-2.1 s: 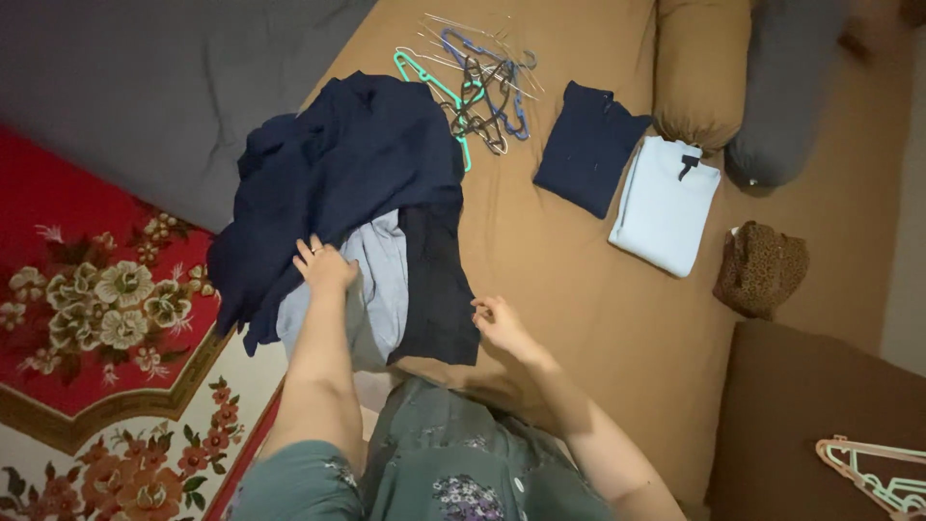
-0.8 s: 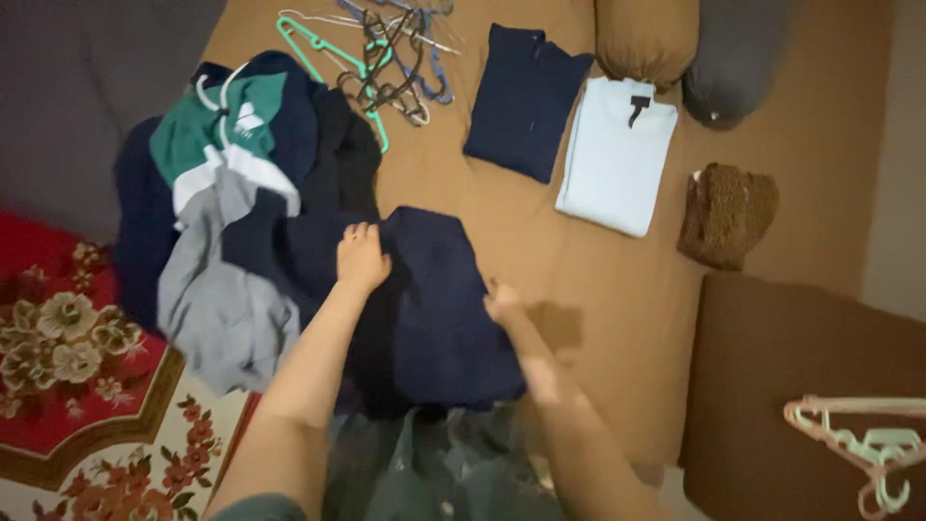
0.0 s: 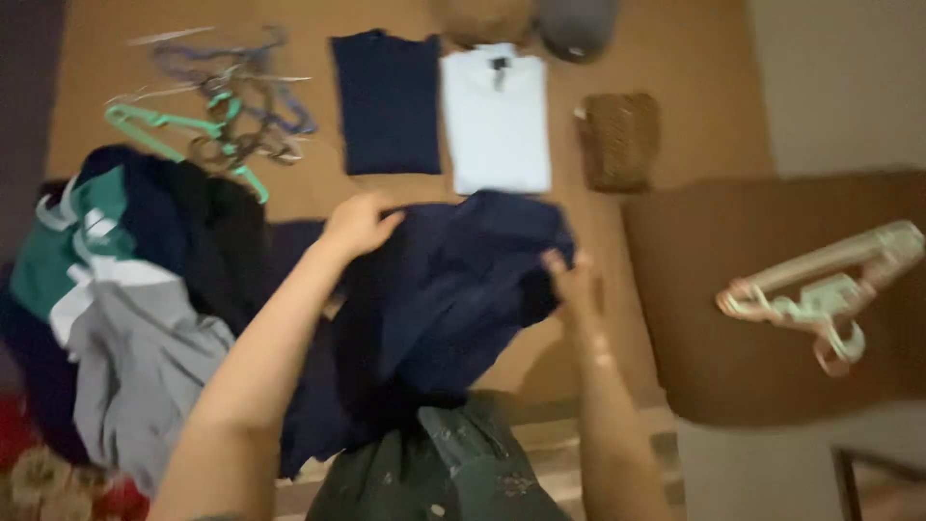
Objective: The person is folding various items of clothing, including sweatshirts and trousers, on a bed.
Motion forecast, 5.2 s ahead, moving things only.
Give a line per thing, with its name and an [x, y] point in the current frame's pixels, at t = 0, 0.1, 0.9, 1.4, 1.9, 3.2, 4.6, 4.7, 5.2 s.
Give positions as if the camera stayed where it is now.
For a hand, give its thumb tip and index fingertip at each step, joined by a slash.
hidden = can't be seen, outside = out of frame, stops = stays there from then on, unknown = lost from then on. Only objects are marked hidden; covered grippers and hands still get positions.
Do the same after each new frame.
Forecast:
navy blue short-sleeved shirt: [427, 297] [490, 282] [527, 273] [465, 253] [453, 263] [456, 306] [466, 288] [469, 284] [481, 276]
left hand: [399, 218]/[395, 208] [471, 187]/[464, 180] [399, 162]/[418, 153] [390, 331]/[389, 326] [384, 363]/[392, 315] [346, 478]/[339, 449] [416, 267]/[406, 252] [423, 247]/[414, 228] [355, 199]/[319, 188]
right hand: [546, 254]/[557, 250] [630, 240]/[647, 245] [462, 380]/[478, 347] [506, 353]/[511, 333] [583, 330]/[618, 319] [586, 329]/[573, 321] [589, 253]/[591, 250] [582, 236]/[583, 234] [621, 212]/[622, 214]

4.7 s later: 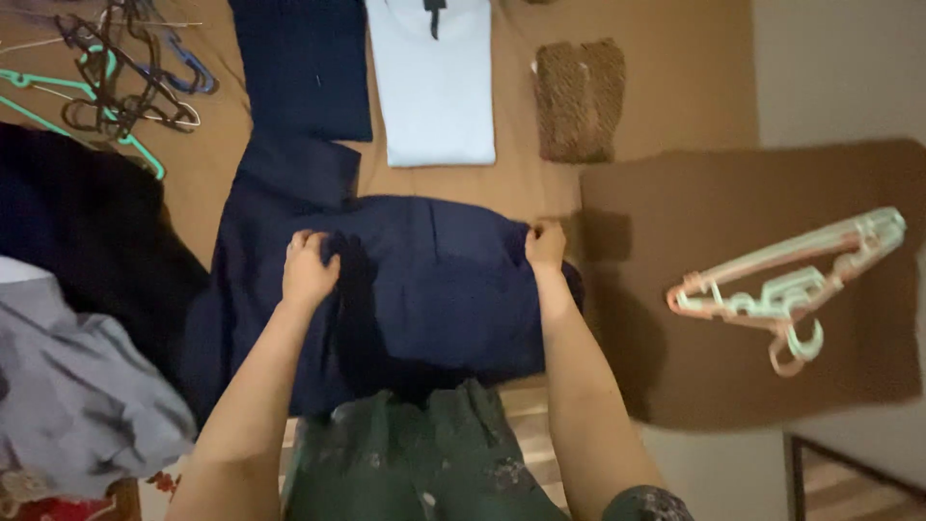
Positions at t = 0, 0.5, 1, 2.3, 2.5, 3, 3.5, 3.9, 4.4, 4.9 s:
navy blue short-sleeved shirt: [394, 289] [407, 280] [395, 267] [419, 276] [418, 272] [409, 269] [397, 280] [397, 274] stops
left hand: [332, 252]/[320, 230] [257, 190]/[210, 177] [235, 169]/[225, 162] [316, 342]/[291, 315] [315, 340]/[289, 316] [303, 326]/[275, 293] [298, 334]/[289, 324] [224, 371]/[223, 375] [239, 328]/[220, 316] [234, 393]/[225, 392]
right hand: [532, 227]/[535, 224] [575, 202]/[578, 202] [588, 189]/[598, 179] [608, 271]/[612, 261] [606, 273]/[606, 274] [562, 319]/[549, 295] [579, 321]/[578, 315] [605, 335]/[603, 328] [588, 295]/[605, 281] [591, 307]/[599, 304]

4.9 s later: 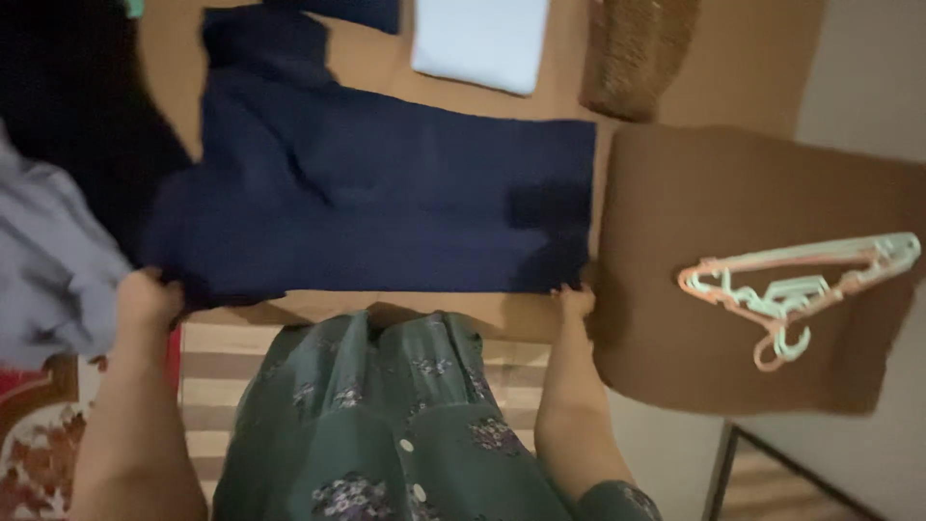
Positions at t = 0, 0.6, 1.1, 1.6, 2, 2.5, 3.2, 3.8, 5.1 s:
navy blue short-sleeved shirt: [379, 195] [390, 209] [384, 214] [356, 225] [367, 221] [376, 209] [383, 215] stops
left hand: [177, 285]/[168, 283] [228, 278]/[234, 268] [244, 286]/[245, 276] [219, 256]/[243, 264] [232, 244]/[229, 242] [191, 271]/[180, 264] [191, 283]/[175, 272] [191, 289]/[170, 272] [173, 301]/[164, 293]
right hand: [564, 284]/[573, 283] [321, 199]/[327, 205] [289, 174]/[308, 172] [285, 297]/[263, 283] [336, 289]/[335, 286] [528, 265]/[548, 246] [570, 256]/[575, 255] [569, 262]/[575, 260] [579, 309]/[588, 305]

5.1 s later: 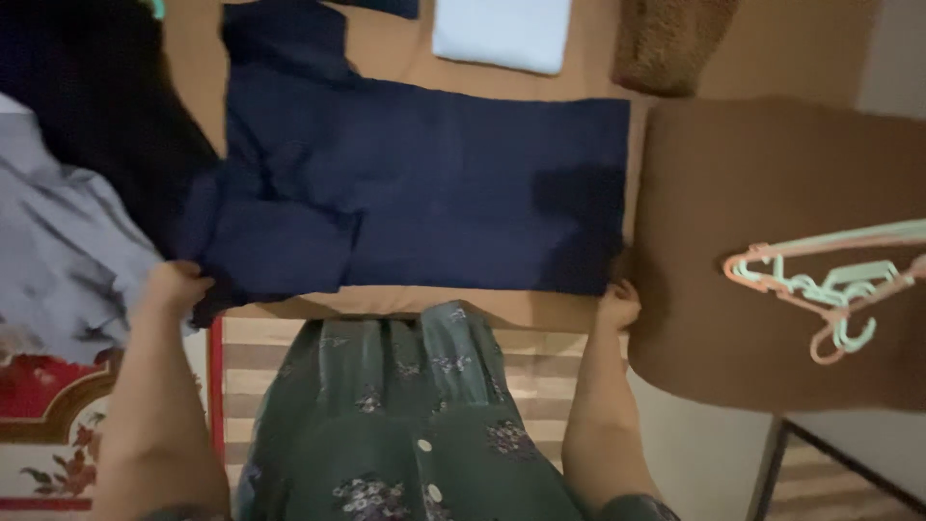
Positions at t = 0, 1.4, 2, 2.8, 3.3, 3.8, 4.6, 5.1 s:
navy blue short-sleeved shirt: [408, 191] [397, 244] [408, 252] [401, 243] [389, 242] [378, 246] [390, 246] [374, 248]
left hand: [210, 280]/[200, 273] [210, 208]/[209, 203] [250, 237]/[246, 234] [231, 187]/[244, 208] [234, 216]/[225, 228] [202, 216]/[194, 210] [286, 269]/[289, 241] [290, 275]/[278, 244]
right hand: [611, 284]/[621, 280] [577, 247]/[578, 236] [351, 242]/[363, 224] [390, 274]/[399, 242] [391, 279]/[394, 248] [421, 279]/[421, 253] [564, 289]/[566, 268] [566, 264]/[596, 243]

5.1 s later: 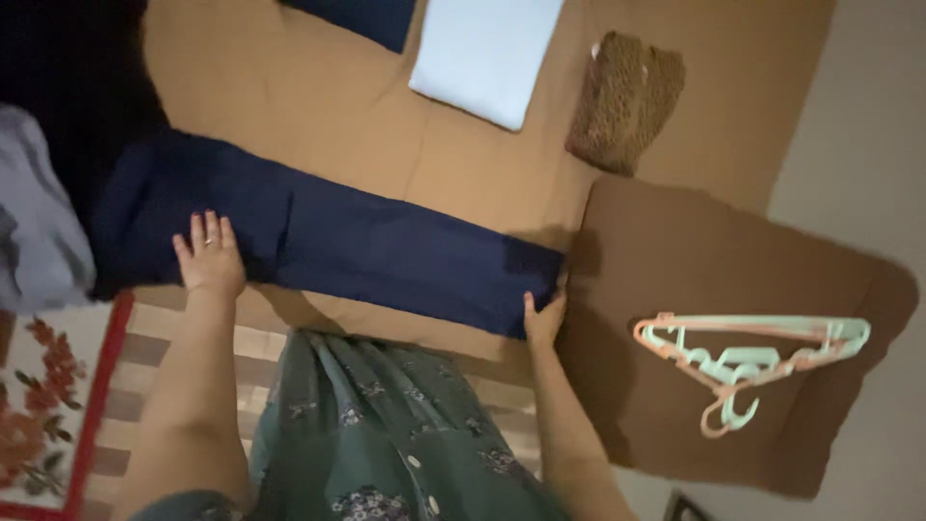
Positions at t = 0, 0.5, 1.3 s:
navy blue short-sleeved shirt: [330, 240] [333, 231] [293, 248]
left hand: [230, 250]/[226, 214] [240, 261]/[241, 238] [206, 207]/[204, 211]
right hand: [518, 295]/[548, 279] [521, 287]/[559, 290] [296, 284]/[326, 250]

